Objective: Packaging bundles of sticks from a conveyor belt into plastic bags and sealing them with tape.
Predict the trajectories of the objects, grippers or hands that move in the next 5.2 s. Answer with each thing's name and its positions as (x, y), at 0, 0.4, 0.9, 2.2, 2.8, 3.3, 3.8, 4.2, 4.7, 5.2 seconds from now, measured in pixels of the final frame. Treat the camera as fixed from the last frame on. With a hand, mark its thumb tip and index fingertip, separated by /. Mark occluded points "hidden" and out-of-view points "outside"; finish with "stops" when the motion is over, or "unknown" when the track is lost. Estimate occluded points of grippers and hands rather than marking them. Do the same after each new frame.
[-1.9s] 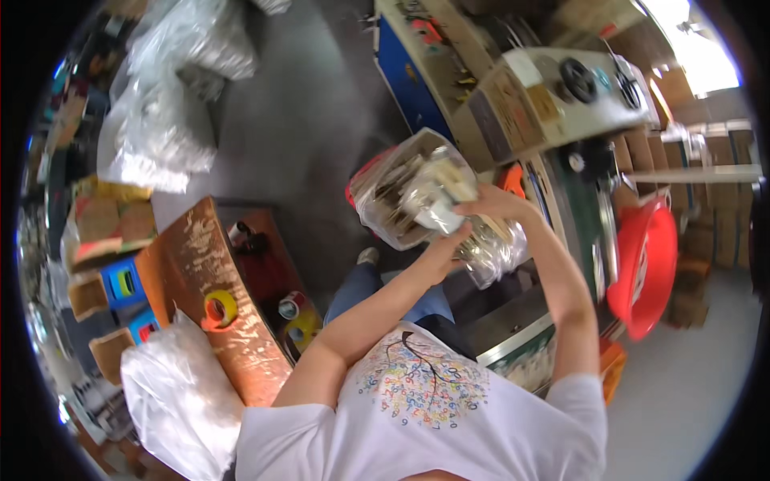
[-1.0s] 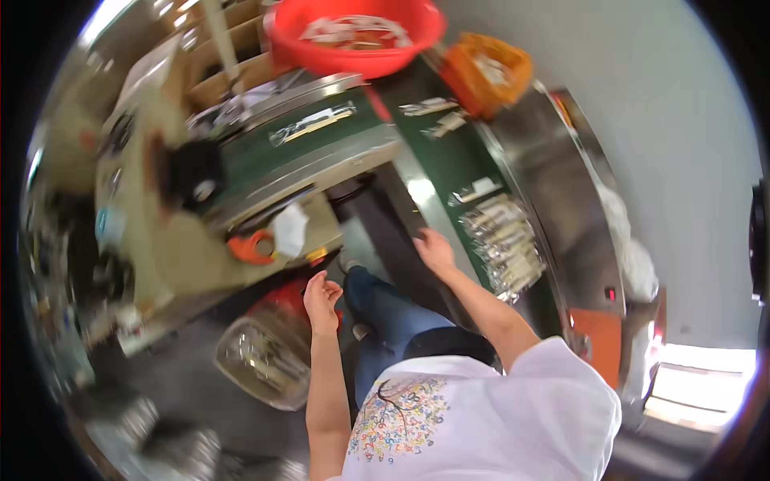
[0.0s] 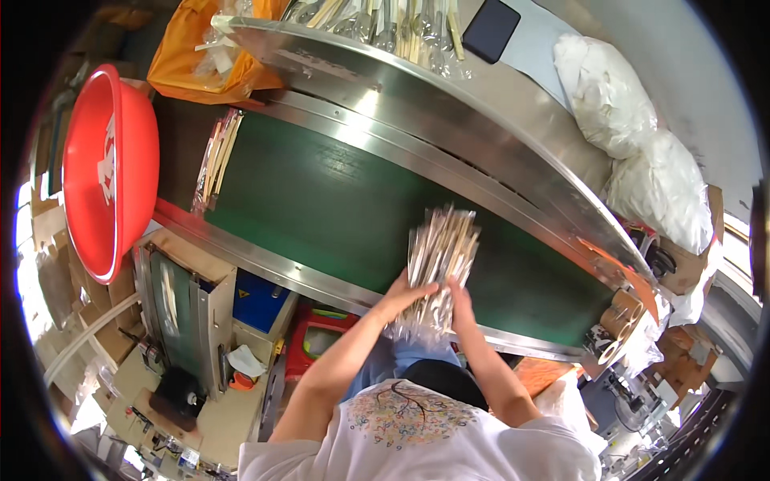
bundle of wrapped sticks: (437, 272) (432, 242) (301, 436) (312, 425) hidden hidden hidden hidden hidden hidden
clear plastic bag of sticks: (316, 427) (316, 427) (316, 427) (317, 425) (453, 458) (512, 423) (501, 408) (494, 412) (508, 408) (516, 404)
orange dispenser with yellow tape: (471, 435) (471, 435) (471, 435) (471, 435) (471, 435) (465, 422) (532, 453) (528, 413) (475, 477) (457, 440)
left hand: (438, 279)/(423, 247) (437, 248)/(425, 225) (310, 437)/(307, 427) (315, 429)/(319, 430) (446, 460)/(447, 463) (514, 425)/(511, 423) (505, 417)/(503, 419) (512, 415)/(511, 416) (512, 409)/(511, 409) (521, 400)/(518, 399)
right hand: (457, 268)/(454, 260) (451, 220)/(437, 216) (300, 448)/(294, 434) (302, 420)/(301, 421) (429, 474)/(430, 474) (459, 417)/(458, 422) (539, 456)/(534, 448) (538, 403)/(530, 402) outside (457, 437)/(456, 440)

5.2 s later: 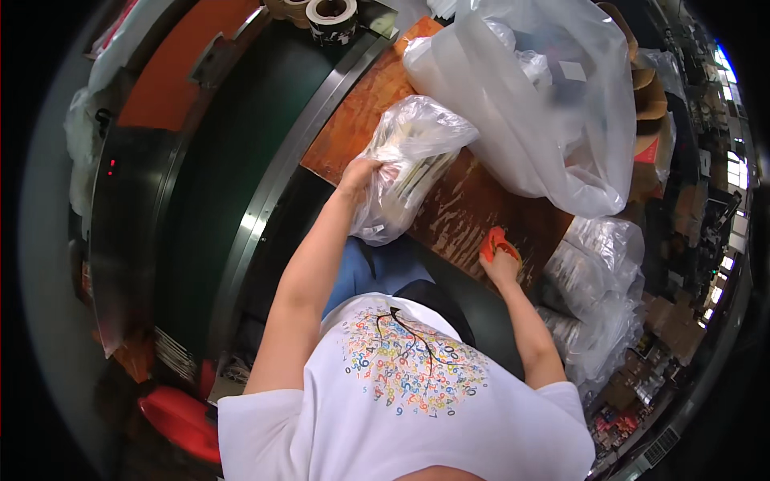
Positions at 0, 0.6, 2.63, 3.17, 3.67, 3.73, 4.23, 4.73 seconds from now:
clear plastic bag of sticks: (407, 165) (413, 186) hidden hidden hidden hidden hidden hidden
thin translucent plastic bag: hidden hidden (136, 7) (140, 7) (79, 95) (80, 106) (216, 378) (379, 388)
left hand: (385, 162)/(390, 164) (359, 135)/(361, 147) (245, 57)/(251, 51) (163, 128)/(167, 121) (124, 126)/(133, 117) (126, 150)/(133, 145) (276, 442)/(278, 435) (416, 400)/(420, 390)
right hand: (480, 255)/(494, 253) (442, 182)/(427, 176) outside (136, 4)/outside (120, 109)/(128, 104) (124, 125)/(131, 120) (169, 292)/(171, 287) (329, 377)/(326, 367)

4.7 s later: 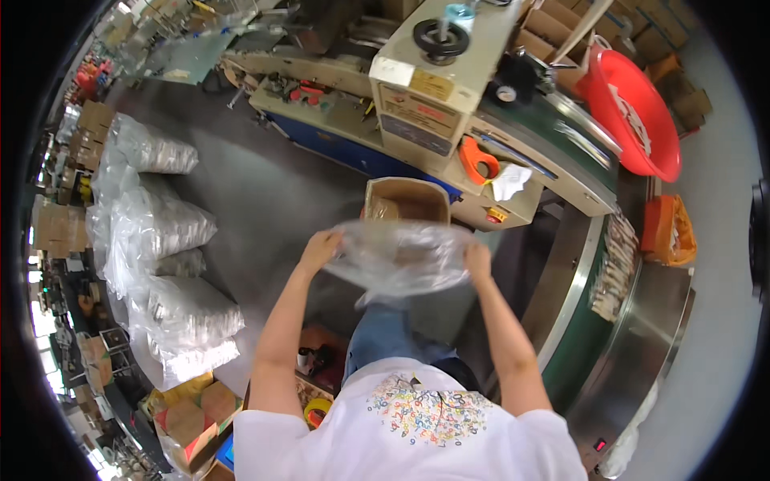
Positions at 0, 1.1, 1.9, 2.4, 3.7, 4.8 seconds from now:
bundle of wrapped sticks: (615, 267) (615, 267) (596, 331) (604, 346) hidden (409, 268)
thin translucent plastic bag: (401, 257) (411, 229) stops
left hand: (341, 232)/(339, 248) (345, 183)/(334, 174) (593, 305)/(599, 295) (601, 348)/(594, 334) (315, 281)/(310, 267) (271, 412)/(285, 420)
right hand: (462, 245)/(463, 251) (451, 282)/(446, 284) (571, 349)/(567, 371) (598, 361)/(593, 354) (369, 195)/(389, 186) (171, 341)/(173, 338)

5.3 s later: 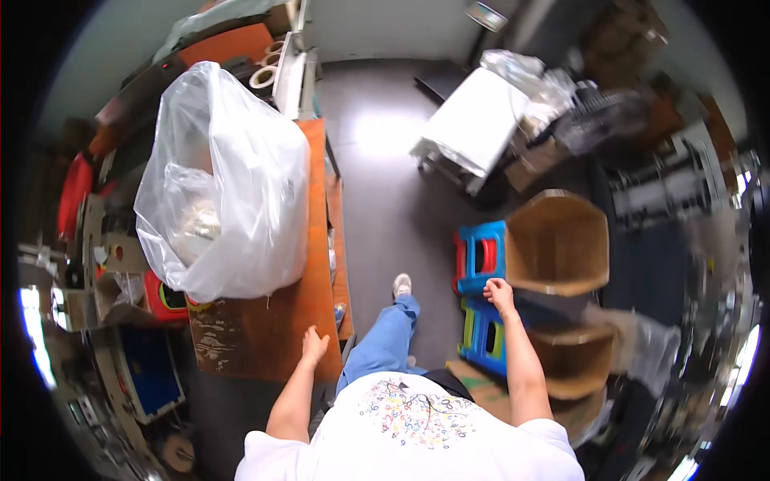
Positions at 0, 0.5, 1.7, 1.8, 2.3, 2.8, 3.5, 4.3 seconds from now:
left hand: (329, 335)/(315, 325) (379, 107)/(372, 105) (252, 9)/(246, 13) (254, 9)/(250, 12) (261, 10)/(259, 11) (287, 7)/(286, 8) (148, 37)/(146, 40) (91, 134)/(90, 142)
right hand: (488, 283)/(487, 283) (491, 190)/(491, 190) (297, 4)/(293, 5) (291, 3)/(284, 5) (280, 12)/(277, 16) (238, 33)/(236, 36) (179, 71)/(181, 71) (108, 122)/(109, 122)

